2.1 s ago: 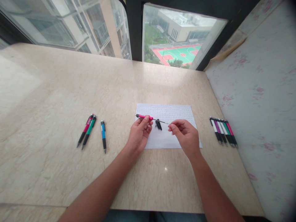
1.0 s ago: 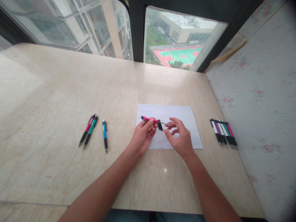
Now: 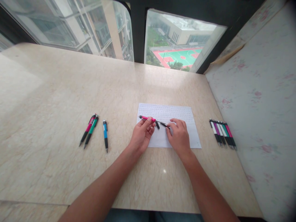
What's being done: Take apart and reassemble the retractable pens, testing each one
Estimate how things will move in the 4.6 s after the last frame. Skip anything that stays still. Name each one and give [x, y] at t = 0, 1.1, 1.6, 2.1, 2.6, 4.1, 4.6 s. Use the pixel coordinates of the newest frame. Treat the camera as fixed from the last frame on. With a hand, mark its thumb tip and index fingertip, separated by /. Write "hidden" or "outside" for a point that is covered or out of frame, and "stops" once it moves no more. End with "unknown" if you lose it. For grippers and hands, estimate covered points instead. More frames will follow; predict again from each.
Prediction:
pink retractable pen: [148, 118] [151, 121] [153, 122] [152, 122] [154, 122] stops
left hand: [152, 118]/[151, 120] [157, 122]/[156, 121] [160, 123]/[159, 122] [158, 122]/[157, 121] [160, 124]/[160, 122] [160, 123]/[159, 122] [162, 125]/[160, 123]
right hand: [168, 128]/[166, 126] [172, 128]/[170, 126] [171, 128]/[170, 130] [172, 129]/[169, 127] [174, 128]/[172, 137] [171, 128]/[173, 140] [173, 125]/[173, 137]

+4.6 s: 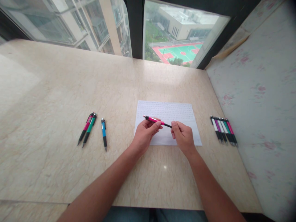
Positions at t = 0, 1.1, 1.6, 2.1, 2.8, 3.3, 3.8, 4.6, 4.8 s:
pink retractable pen: [154, 120] [145, 115] [145, 115] [144, 114] [144, 114] [153, 119] [146, 115] [151, 118] [153, 119]
black inner pen tube: [168, 125] [158, 118] [159, 118] [156, 115] [158, 117] hidden hidden hidden hidden
black rubber pen grip: hidden [157, 126] [158, 125] [164, 122] [169, 120] [166, 122] [155, 115] [161, 119] [163, 120]
silver pen tip cone: hidden hidden [155, 127] [155, 127] [155, 127] [155, 126] [154, 126] [170, 121] [170, 121]
left hand: [161, 123]/[160, 121] [150, 115]/[149, 115] [150, 115]/[150, 115] [148, 113]/[147, 114] [149, 114]/[148, 114] [158, 120]/[156, 118] [148, 114]/[147, 115] [154, 117]/[153, 117] [155, 118]/[154, 118]
right hand: [173, 123]/[173, 135] [160, 133]/[156, 122] [160, 130]/[158, 121] [164, 128]/[164, 118] [174, 122]/[170, 118] [167, 126]/[166, 118] [158, 129]/[154, 126] [173, 123]/[171, 121] [172, 124]/[170, 121]

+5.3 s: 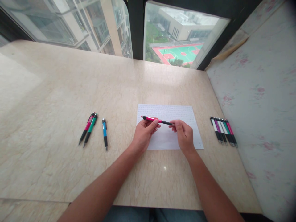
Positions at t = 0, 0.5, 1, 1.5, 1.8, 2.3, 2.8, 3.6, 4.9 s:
pink retractable pen: [156, 121] [155, 120] [155, 121] [157, 121] [165, 121] [191, 112] [189, 114] [191, 114] [197, 123]
black rubber pen grip: [166, 123] [165, 122] [164, 123] [162, 130] [164, 129] [184, 118] [181, 120] [183, 119] hidden
silver pen tip cone: [173, 125] [171, 124] [170, 124] [167, 131] [164, 135] [179, 122] [176, 123] [178, 122] [182, 121]
left hand: [159, 120]/[157, 120] [158, 120]/[157, 119] [157, 119]/[156, 120] [161, 122]/[158, 126] [163, 124]/[161, 126] [168, 131]/[168, 132] stops
right hand: [176, 122]/[170, 125] [173, 123]/[171, 125] [172, 124]/[171, 130] [165, 132]/[162, 126] [163, 131]/[163, 126] [185, 119]/[204, 104] [184, 119]/[202, 105] [185, 118]/[205, 106] [185, 116]/[184, 122]

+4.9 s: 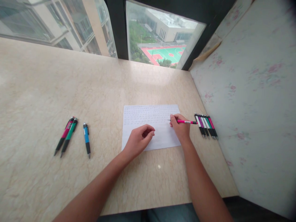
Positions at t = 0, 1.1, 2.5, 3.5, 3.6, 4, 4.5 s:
pink retractable pen: [183, 121] [182, 121] [179, 115] [174, 118] [173, 119] [173, 121] [197, 120]
left hand: [154, 133]/[155, 133] [158, 143]/[157, 147] [158, 143]/[157, 146] stops
right hand: [171, 115]/[171, 121] [171, 117]/[172, 124] [178, 115]/[188, 104] [173, 120]/[172, 119] [173, 121]/[172, 119] [175, 123]/[174, 124] [197, 123]/[197, 124]

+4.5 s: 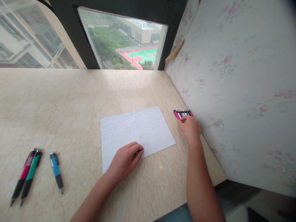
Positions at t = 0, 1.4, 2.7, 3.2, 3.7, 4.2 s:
blue retractable pen: [56, 171] [56, 171] [123, 136] [126, 137] [124, 137] [123, 136]
silver pen tip cone: hidden hidden [146, 138] [144, 136] [143, 134] [143, 132]
left hand: [142, 151]/[143, 155] [144, 155]/[144, 158] [126, 139]/[123, 134] [131, 137]/[130, 134] [127, 135]/[129, 134] [128, 136]/[129, 133]
right hand: [180, 121]/[181, 121] [142, 137]/[148, 144] [153, 122]/[150, 129] [142, 129]/[148, 140] [140, 134]/[140, 137] [140, 135]/[140, 132]

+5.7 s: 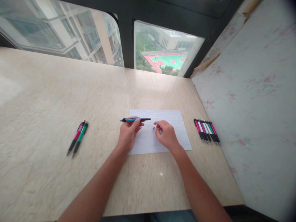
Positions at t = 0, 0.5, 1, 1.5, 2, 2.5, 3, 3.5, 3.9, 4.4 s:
blue retractable pen: [136, 120] [147, 125] [140, 120] [140, 122] [146, 125] stops
black rubber pen grip: [145, 119] [158, 127] [161, 124] [158, 126] [156, 127] stops
left hand: [141, 119]/[139, 119] [152, 127]/[151, 125] [145, 122]/[143, 120] [146, 123]/[144, 121] [152, 126]/[151, 126] stops
right hand: [158, 128]/[153, 125] [159, 129]/[157, 126] [164, 126]/[161, 123] [159, 127]/[159, 125] [162, 125]/[157, 128] [160, 128]/[159, 131] [162, 127]/[161, 133] [162, 127]/[160, 129] stops

